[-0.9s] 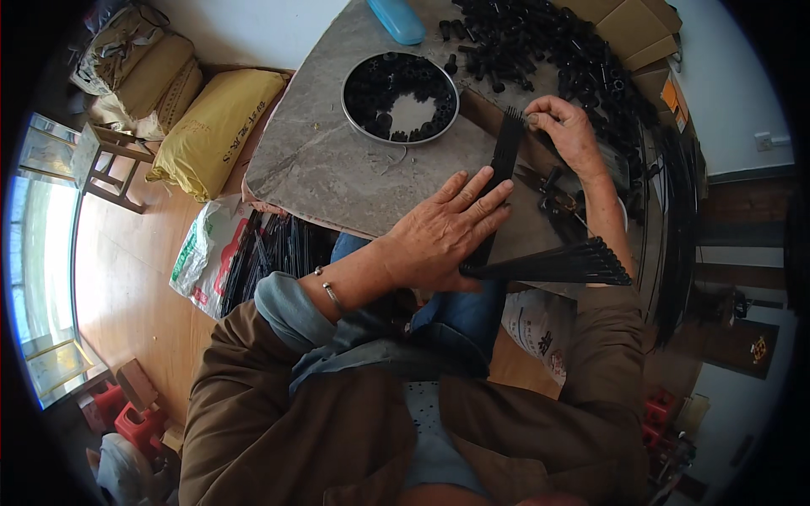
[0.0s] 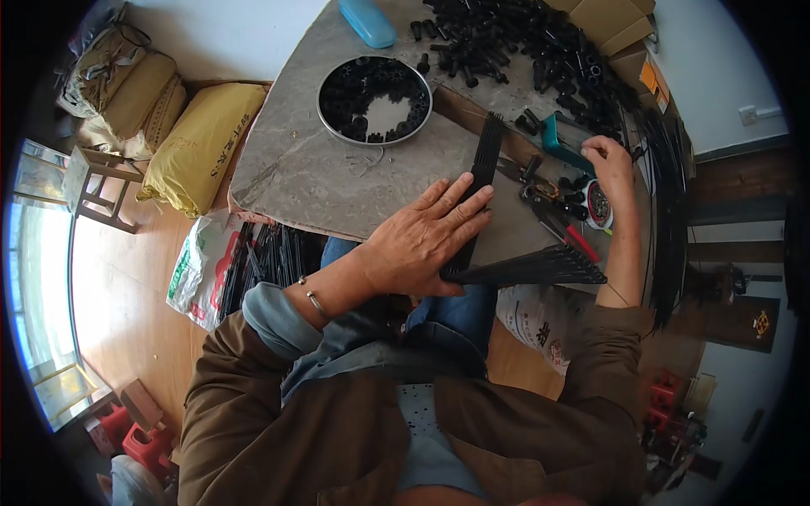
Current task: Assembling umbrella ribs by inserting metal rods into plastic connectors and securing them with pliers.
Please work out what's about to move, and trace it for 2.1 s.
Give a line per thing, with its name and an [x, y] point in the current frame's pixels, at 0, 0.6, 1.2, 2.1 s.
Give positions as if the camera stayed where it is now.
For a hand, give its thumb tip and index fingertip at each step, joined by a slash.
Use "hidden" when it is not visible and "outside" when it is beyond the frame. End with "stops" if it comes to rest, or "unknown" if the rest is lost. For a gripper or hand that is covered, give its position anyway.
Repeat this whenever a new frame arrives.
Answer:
thin metal wire: hidden [590, 127] [510, 124] [508, 115]
right hand: [587, 146]/[588, 144] [588, 126]/[589, 124] [525, 123]/[518, 119] [512, 115]/[512, 108]

